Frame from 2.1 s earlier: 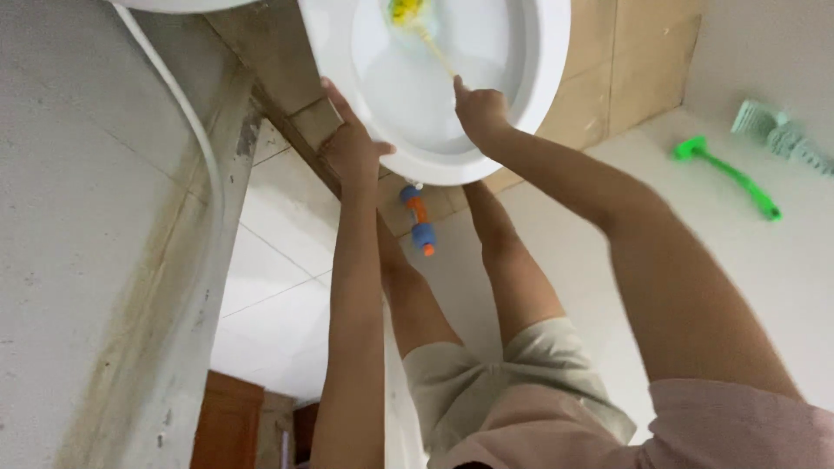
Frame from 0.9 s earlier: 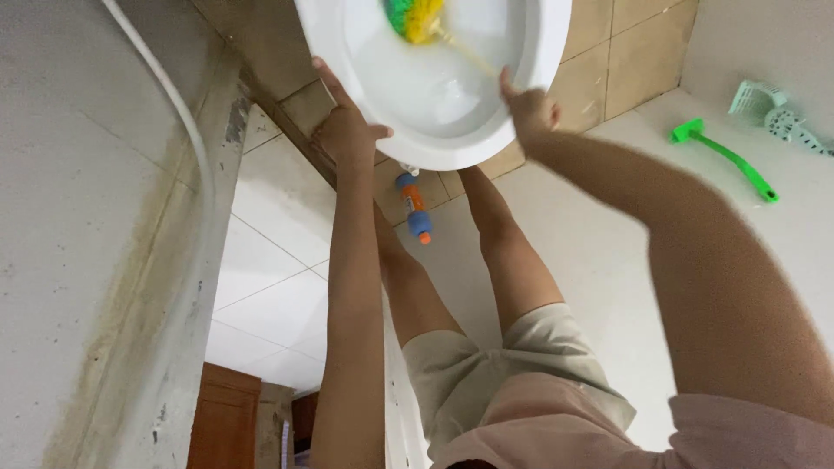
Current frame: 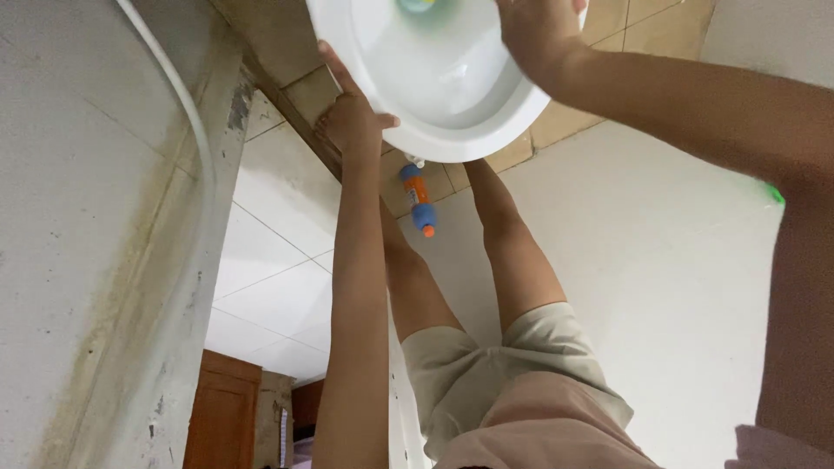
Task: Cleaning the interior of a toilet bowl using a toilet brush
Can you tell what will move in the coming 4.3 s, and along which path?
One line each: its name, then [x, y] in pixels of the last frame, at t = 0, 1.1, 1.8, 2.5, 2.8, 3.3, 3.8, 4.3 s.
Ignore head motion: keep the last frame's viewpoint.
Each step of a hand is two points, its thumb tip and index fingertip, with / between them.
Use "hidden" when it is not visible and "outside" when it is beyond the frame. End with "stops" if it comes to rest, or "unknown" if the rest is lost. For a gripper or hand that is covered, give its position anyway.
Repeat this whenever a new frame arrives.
yellow and green toilet brush: [422, 4] outside [431, 6] [445, 15] [438, 2] [407, 28] [429, 20] [426, 20]
right hand: [573, 25]/[560, 28] [481, 42]/[450, 6] [467, 73]/[445, 26] [492, 80]/[473, 82] [471, 52]/[474, 47] [423, 66]/[416, 71] [448, 69]/[448, 49] [450, 51]/[445, 54]

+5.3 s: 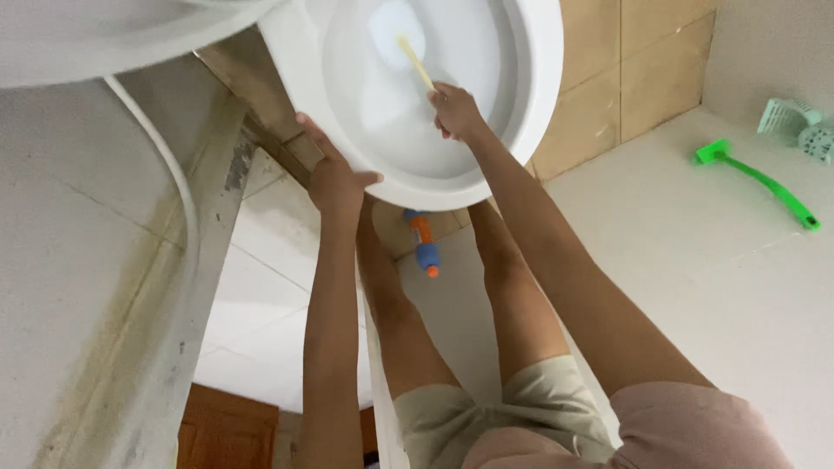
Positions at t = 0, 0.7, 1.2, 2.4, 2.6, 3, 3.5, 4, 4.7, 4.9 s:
yellow and green toilet brush: [416, 64] [396, 40] [407, 69] [394, 50] [393, 61] [416, 58] [421, 43] [407, 63] [474, 115] [469, 152]
left hand: [390, 166]/[297, 121] [380, 174]/[298, 118] [382, 175]/[307, 129] [381, 174]/[293, 111] [378, 174]/[292, 117] [379, 171]/[297, 115] [378, 173]/[292, 114] [379, 167]/[288, 107] [369, 179]/[318, 130] [373, 179]/[323, 134]
right hand: [437, 91]/[430, 93] [432, 85]/[427, 72] [431, 121]/[429, 110] [422, 110]/[420, 78] [419, 124]/[416, 90] [447, 102]/[437, 72] [467, 91]/[443, 58] [438, 111]/[430, 87] [526, 162]/[528, 139] [546, 215]/[517, 179]

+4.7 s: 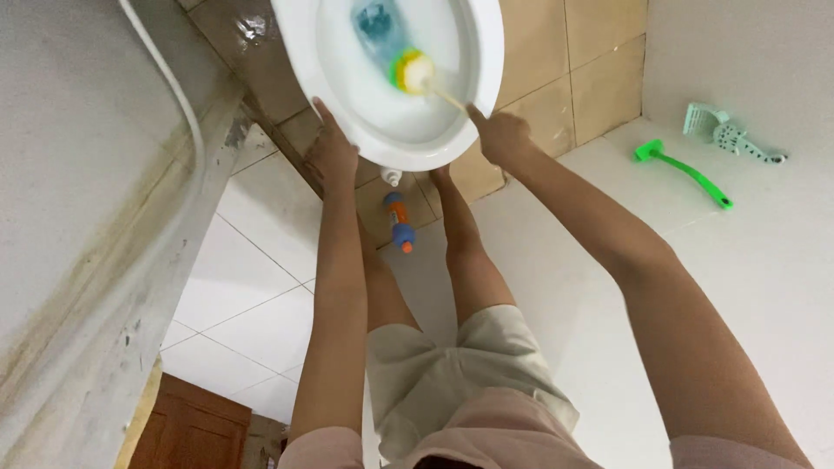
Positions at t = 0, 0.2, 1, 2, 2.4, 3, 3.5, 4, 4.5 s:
yellow and green toilet brush: [437, 89] [433, 118] [397, 40] [400, 43] [402, 55] [425, 137] [417, 143] [422, 132] [442, 112]
right hand: [477, 125]/[479, 111] [493, 170]/[471, 142] [447, 95]/[425, 55] [432, 68]/[420, 49] [424, 85]/[422, 82] [485, 191]/[474, 166] [481, 191]/[458, 163] [486, 166]/[482, 156] [516, 162]/[482, 136]

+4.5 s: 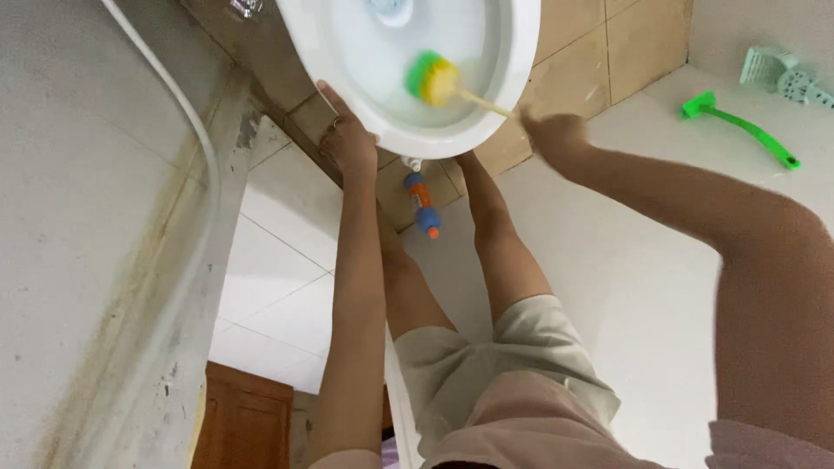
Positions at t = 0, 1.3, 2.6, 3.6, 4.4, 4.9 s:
yellow and green toilet brush: [463, 94] [457, 118] [477, 166] [434, 81] [477, 135] [423, 49]
white bidet sprayer: hidden hidden outside [435, 155] [388, 128] [367, 96]
left hand: [364, 138]/[317, 90] [361, 260]/[314, 241] outside [452, 154]/[426, 147] [399, 127]/[380, 123] [374, 103]/[356, 89]
right hand: [549, 146]/[509, 117] [471, 184]/[477, 150] [511, 204]/[506, 184] [463, 137]/[462, 122] [541, 178]/[529, 158] [439, 102]/[436, 69]

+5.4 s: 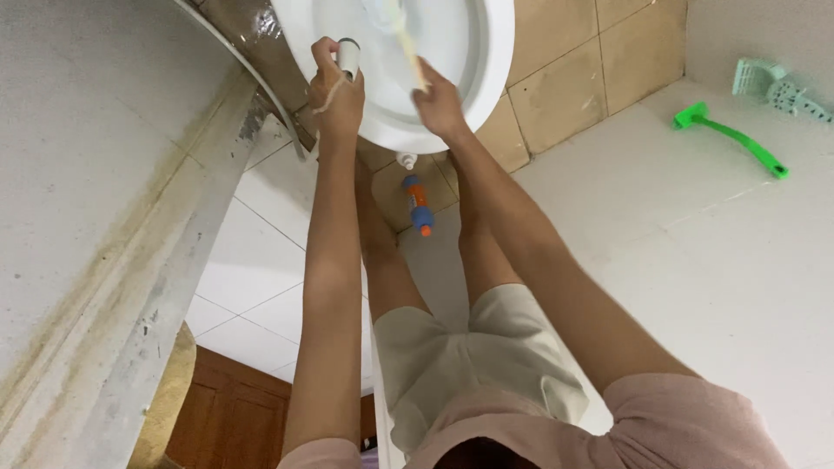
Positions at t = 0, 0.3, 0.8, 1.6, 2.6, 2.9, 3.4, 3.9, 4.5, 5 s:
yellow and green toilet brush: [404, 38] [472, 12] [364, 73] [421, 108] [479, 69] [485, 32] [472, 95] [391, 71] [403, 46] [391, 44]
white bidet sprayer: [347, 60] [361, 70] [385, 94] [353, 84] [386, 104] [402, 107] [371, 91] [355, 83] [392, 109] [407, 132]
left hand: [354, 68]/[335, 55] [369, 84]/[351, 62] [390, 107]/[371, 92] [359, 96]/[344, 82] [403, 109]/[379, 98] [418, 115]/[396, 101] [384, 94]/[362, 90] [371, 83]/[347, 81] [402, 115]/[382, 107] [413, 136]/[393, 114]
right hand: [419, 95]/[421, 58] [498, 56]/[475, 16] [415, 139]/[406, 113] [490, 162]/[467, 133] [555, 121]/[519, 79] [561, 92]/[525, 56] [535, 131]/[508, 105] [444, 130]/[452, 115] [422, 106]/[423, 106] [403, 83]/[386, 93]

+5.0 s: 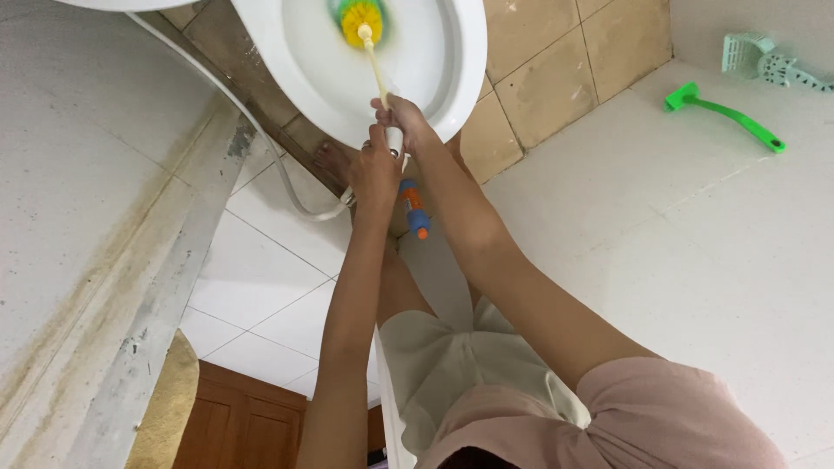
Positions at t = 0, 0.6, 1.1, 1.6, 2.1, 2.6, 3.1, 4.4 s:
yellow and green toilet brush: [373, 57] [409, 88] [412, 95] [414, 96] [417, 98] [416, 104] [418, 101] [424, 99]
white bidet sprayer: [394, 142] [372, 101] stops
left hand: [400, 145]/[378, 125] [379, 115]/[363, 101] [380, 116]/[366, 101] [377, 112]/[361, 99] [381, 112]/[367, 99] [379, 111]/[366, 95] [379, 113]/[367, 97] [370, 111]/[366, 101]
right hand: [388, 94]/[372, 105] [450, 142]/[449, 138] [459, 157]/[462, 150] [458, 156]/[461, 148] [461, 157]/[466, 158] [466, 158]/[473, 152] [482, 164]/[480, 146] [474, 168]/[474, 160]

